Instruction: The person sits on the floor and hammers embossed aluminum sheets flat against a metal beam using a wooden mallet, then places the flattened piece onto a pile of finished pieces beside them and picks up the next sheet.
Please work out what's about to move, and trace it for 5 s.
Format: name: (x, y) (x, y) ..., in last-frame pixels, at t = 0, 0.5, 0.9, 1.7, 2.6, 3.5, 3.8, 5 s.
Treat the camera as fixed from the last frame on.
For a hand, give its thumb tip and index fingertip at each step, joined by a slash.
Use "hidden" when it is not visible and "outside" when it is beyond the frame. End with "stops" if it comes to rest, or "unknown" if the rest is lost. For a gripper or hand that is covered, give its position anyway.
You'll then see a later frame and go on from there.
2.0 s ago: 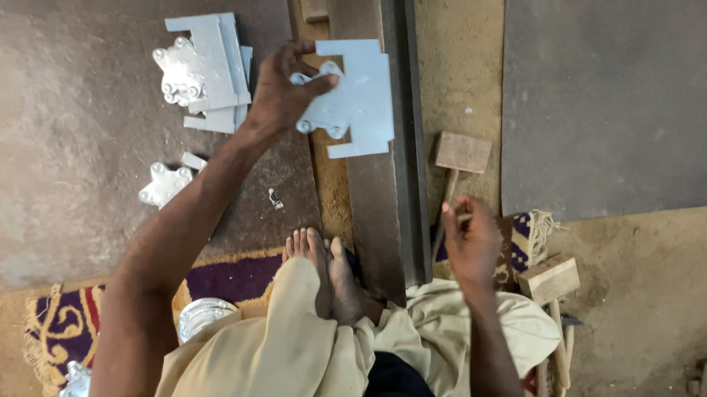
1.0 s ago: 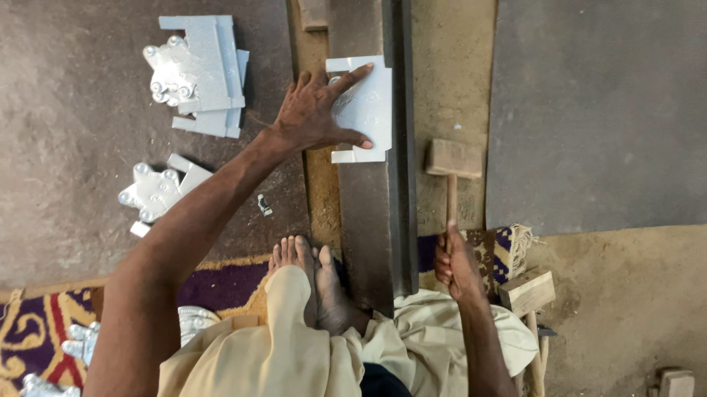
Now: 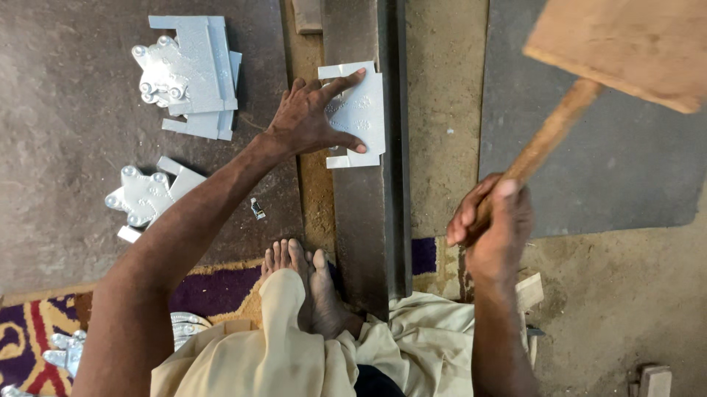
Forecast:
wooden mallet: (597, 72) (428, 110) (643, 145) (461, 139) (603, 81) (548, 142) (545, 102) (428, 122)
right hand: (508, 190)/(479, 199) (442, 185)/(419, 208) (504, 180)/(473, 187) (446, 224)/(441, 252) (520, 187)/(484, 201) (498, 213)/(467, 228) (468, 182)/(445, 197) (438, 195)/(421, 219)

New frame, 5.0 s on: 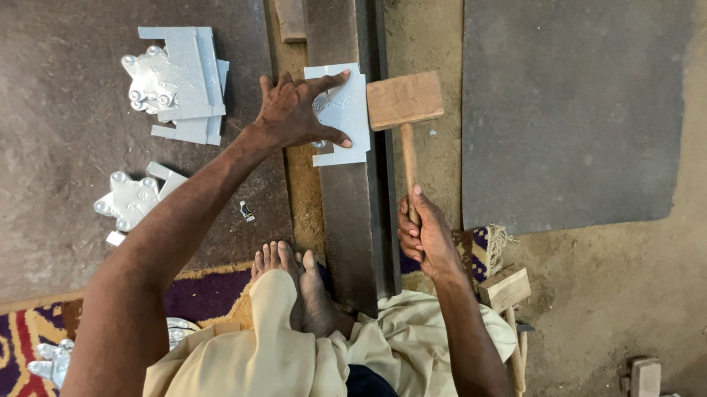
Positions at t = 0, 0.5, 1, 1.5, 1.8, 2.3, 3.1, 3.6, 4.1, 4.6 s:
wooden mallet: (407, 117) (430, 87) (610, 98) (593, 128) (451, 101) (430, 111) (562, 127) (667, 120) (444, 136) (496, 114)
left hand: (345, 152)/(341, 78) (346, 151)/(342, 75) (348, 150)/(344, 79) (346, 149)/(341, 79) (349, 151)/(346, 80) (349, 147)/(347, 80) (348, 145)/(348, 81) (354, 140)/(351, 74) (355, 136)/(349, 74) (353, 130)/(349, 66)
right hand: (419, 188)/(403, 211) (437, 179)/(422, 195) (532, 234)/(490, 247) (502, 226)/(473, 241) (433, 187)/(415, 209) (410, 191)/(404, 210) (500, 211)/(474, 228) (531, 181)/(488, 191) (433, 214)/(430, 236) (480, 202)/(455, 219)

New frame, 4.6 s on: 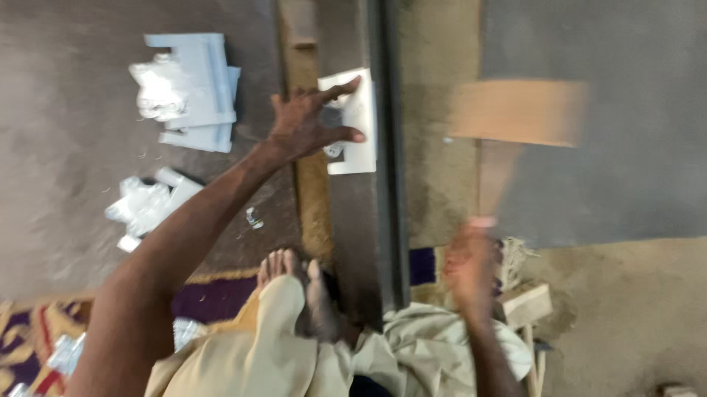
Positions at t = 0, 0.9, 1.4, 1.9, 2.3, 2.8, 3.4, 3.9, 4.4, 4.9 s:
wooden mallet: (510, 128) (651, 141) (436, 168) (435, 197) (435, 196) (434, 198) (433, 198) (436, 197) (436, 194) (444, 144)
embossed aluminum sheet: (350, 121) (353, 123) (350, 124) (262, 98) (177, 92) stops
embossed aluminum sheet: (150, 205) (150, 205) (150, 205) (150, 205) (150, 205) (158, 227) (156, 227) (178, 213) (328, 125) (344, 133)
left hand: (359, 142)/(354, 76) (359, 148)/(354, 85) (357, 153)/(352, 92) (232, 111)/(227, 101) (178, 158)/(136, 101) (197, 237)/(112, 182) (188, 238)/(99, 178) (176, 184)/(158, 157) (317, 114)/(301, 82) (336, 138)/(349, 96)
right hand: (490, 222)/(463, 238) (548, 208)/(500, 204) (422, 230)/(412, 253) (415, 247)/(413, 264) (415, 247)/(413, 265) (413, 249)/(410, 266) (413, 249)/(410, 267) (414, 248)/(417, 267) (414, 246)/(413, 260) (430, 208)/(416, 227)

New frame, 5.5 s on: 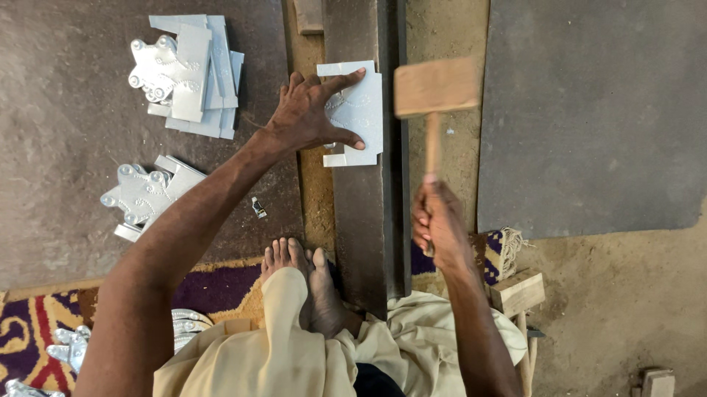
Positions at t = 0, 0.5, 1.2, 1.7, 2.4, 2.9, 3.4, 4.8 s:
wooden mallet: (435, 105) (471, 76) (454, 141) (441, 110) outside (451, 145) (525, 90) (441, 95)
right hand: (436, 177)/(423, 201) (459, 175)/(435, 190) (462, 229)/(443, 237) (440, 200)/(425, 218) (542, 241)/(505, 239) (544, 243)/(501, 247) (472, 179)/(449, 203) (441, 196)/(434, 204)

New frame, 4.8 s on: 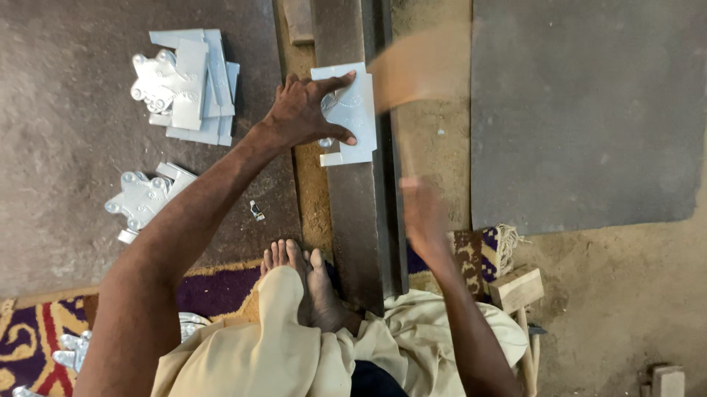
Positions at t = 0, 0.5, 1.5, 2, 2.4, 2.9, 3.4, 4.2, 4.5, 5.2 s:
wooden mallet: (420, 86) (661, 111) (617, 93) (526, 104) (481, 133) (619, 111) (644, 160) (631, 165) (623, 133) (437, 138)
left hand: (352, 151)/(349, 77) (351, 151)/(347, 80) (353, 146)/(349, 76) (355, 147)/(349, 83) (356, 142)/(348, 81) (358, 138)/(351, 76) (358, 143)/(353, 83) (359, 140)/(352, 78) (361, 139)/(353, 81) (353, 130)/(346, 58)
right hand: (426, 184)/(421, 194) (551, 239)/(506, 246) (489, 189)/(461, 199) (498, 220)/(477, 234) (467, 221)/(447, 236) (529, 203)/(495, 210) (536, 184)/(496, 189) (532, 221)/(494, 225) (496, 194)/(462, 209) (427, 199)/(421, 225)

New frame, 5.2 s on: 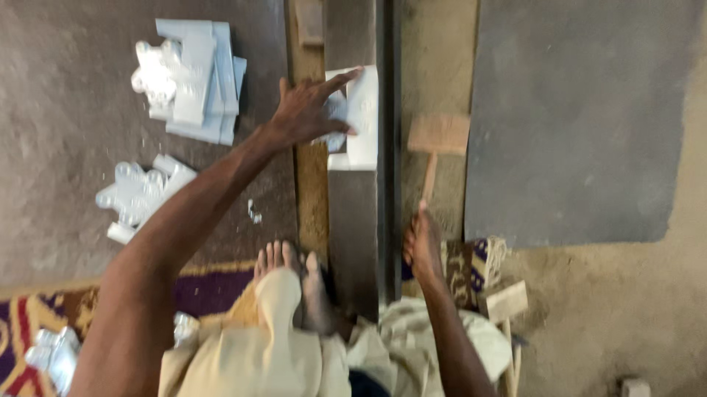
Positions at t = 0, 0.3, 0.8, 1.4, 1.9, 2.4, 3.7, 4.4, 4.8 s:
wooden mallet: (436, 148) (435, 184) (435, 181) (435, 182) (435, 181) (438, 181) (417, 120) (529, 82) (423, 106)
embossed aluminum sheet: (351, 118) (311, 107) (171, 100) (165, 98) stops
embossed aluminum sheet: (144, 194) (144, 194) (144, 194) (144, 194) (163, 202) (322, 121) (353, 120) stops
left hand: (358, 135)/(354, 65) (286, 85)/(286, 82) (140, 114)/(169, 99) (186, 184)/(98, 115) (174, 212)/(103, 156) (299, 103)/(281, 69) (359, 159)/(356, 80) stops
right hand: (424, 207)/(417, 231) (415, 233)/(413, 251) (413, 232)/(411, 245) (411, 234)/(410, 244) (411, 233)/(412, 244) (414, 233)/(416, 246) (426, 183)/(411, 206) (496, 195)/(460, 209) (413, 183)/(408, 204)

